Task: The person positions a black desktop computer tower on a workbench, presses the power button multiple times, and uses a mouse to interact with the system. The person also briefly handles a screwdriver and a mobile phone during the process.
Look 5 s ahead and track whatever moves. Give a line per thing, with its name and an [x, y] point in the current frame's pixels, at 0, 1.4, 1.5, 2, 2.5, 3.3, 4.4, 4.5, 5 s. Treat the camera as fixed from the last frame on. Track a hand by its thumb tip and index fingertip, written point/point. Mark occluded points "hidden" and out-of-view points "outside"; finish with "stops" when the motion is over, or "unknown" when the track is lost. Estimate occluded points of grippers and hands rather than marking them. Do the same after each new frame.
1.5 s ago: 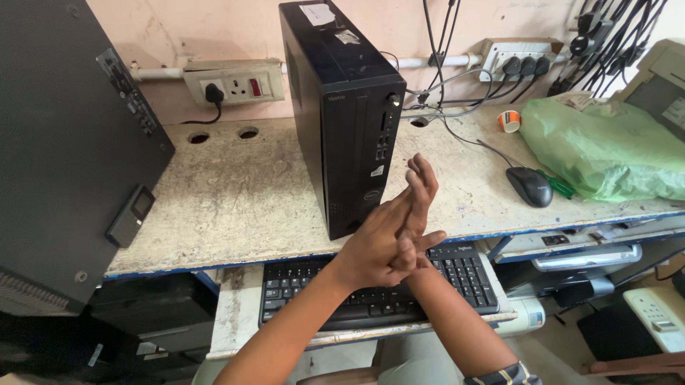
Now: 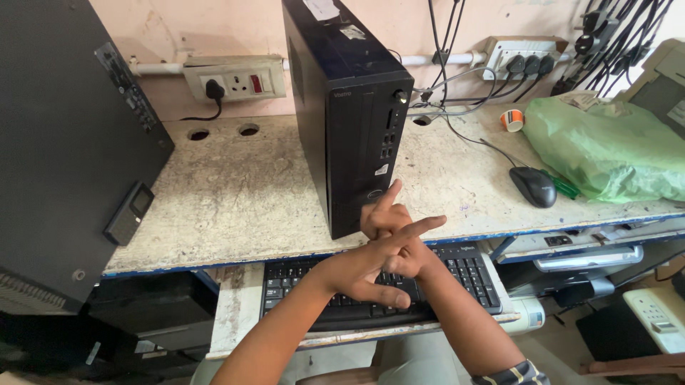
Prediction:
left hand: [407, 309]/[435, 220] [398, 271]/[392, 257] [406, 262]/[407, 242] [390, 250]/[397, 176] [383, 239]/[390, 235] [402, 239]/[393, 228] [407, 234]/[387, 223] stops
right hand: [391, 267]/[384, 236] [360, 333]/[356, 235] [352, 315]/[365, 227] [329, 304]/[336, 238] [361, 335]/[332, 240] [431, 229]/[386, 266] [476, 243]/[416, 213] [476, 242]/[416, 213] [483, 231]/[418, 214]

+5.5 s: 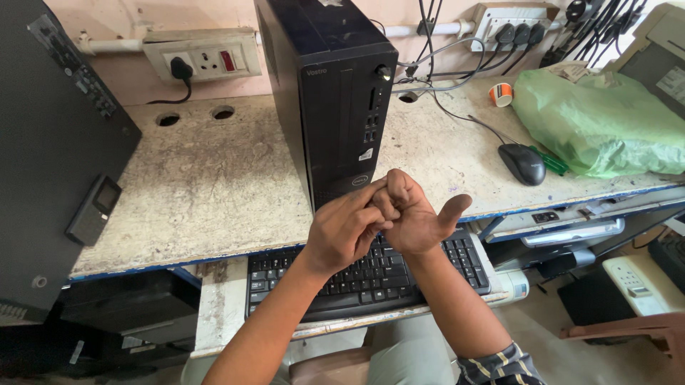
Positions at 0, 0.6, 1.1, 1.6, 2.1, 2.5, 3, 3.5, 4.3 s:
left hand: [393, 222]/[378, 213] [293, 173]/[276, 141] [290, 148]/[284, 124] stops
right hand: [477, 205]/[408, 203] [419, 168]/[397, 167] [411, 145]/[363, 143] [392, 153]/[362, 143] [377, 180]/[365, 139] [364, 201]/[363, 141] [366, 198]/[361, 142] [366, 201]/[363, 142] [358, 206]/[362, 141]

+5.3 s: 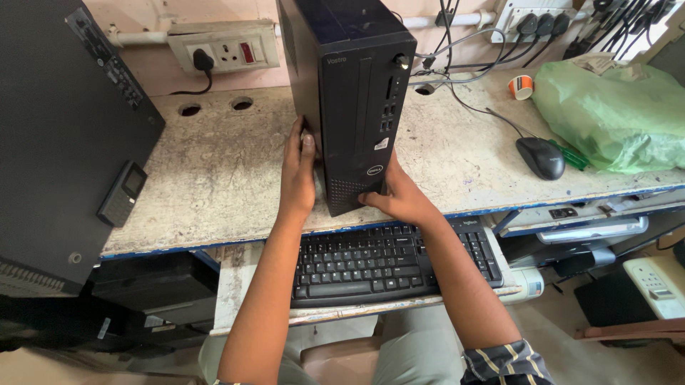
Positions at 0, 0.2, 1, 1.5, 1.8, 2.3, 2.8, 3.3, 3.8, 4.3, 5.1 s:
black wired computer mouse: [541, 157] [541, 157] [541, 157] [539, 153] [531, 135] [449, 147] stops
right hand: [365, 199]/[373, 135] [366, 198]/[374, 135] [389, 187]/[385, 135] [524, 152]/[539, 127] [509, 140]/[516, 123] [430, 154]/[432, 139] stops

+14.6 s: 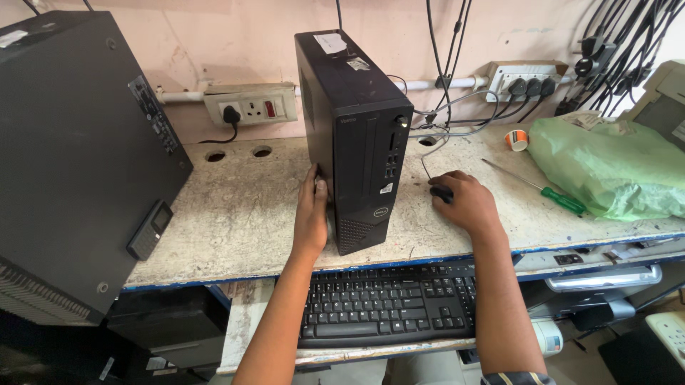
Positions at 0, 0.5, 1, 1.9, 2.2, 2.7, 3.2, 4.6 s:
right hand: [435, 200]/[433, 183] [437, 201]/[434, 186] [437, 200]/[435, 185] [440, 197]/[439, 181] [438, 196]/[438, 182] [440, 196]/[440, 183] [438, 197]/[440, 174] [377, 226]/[396, 217]

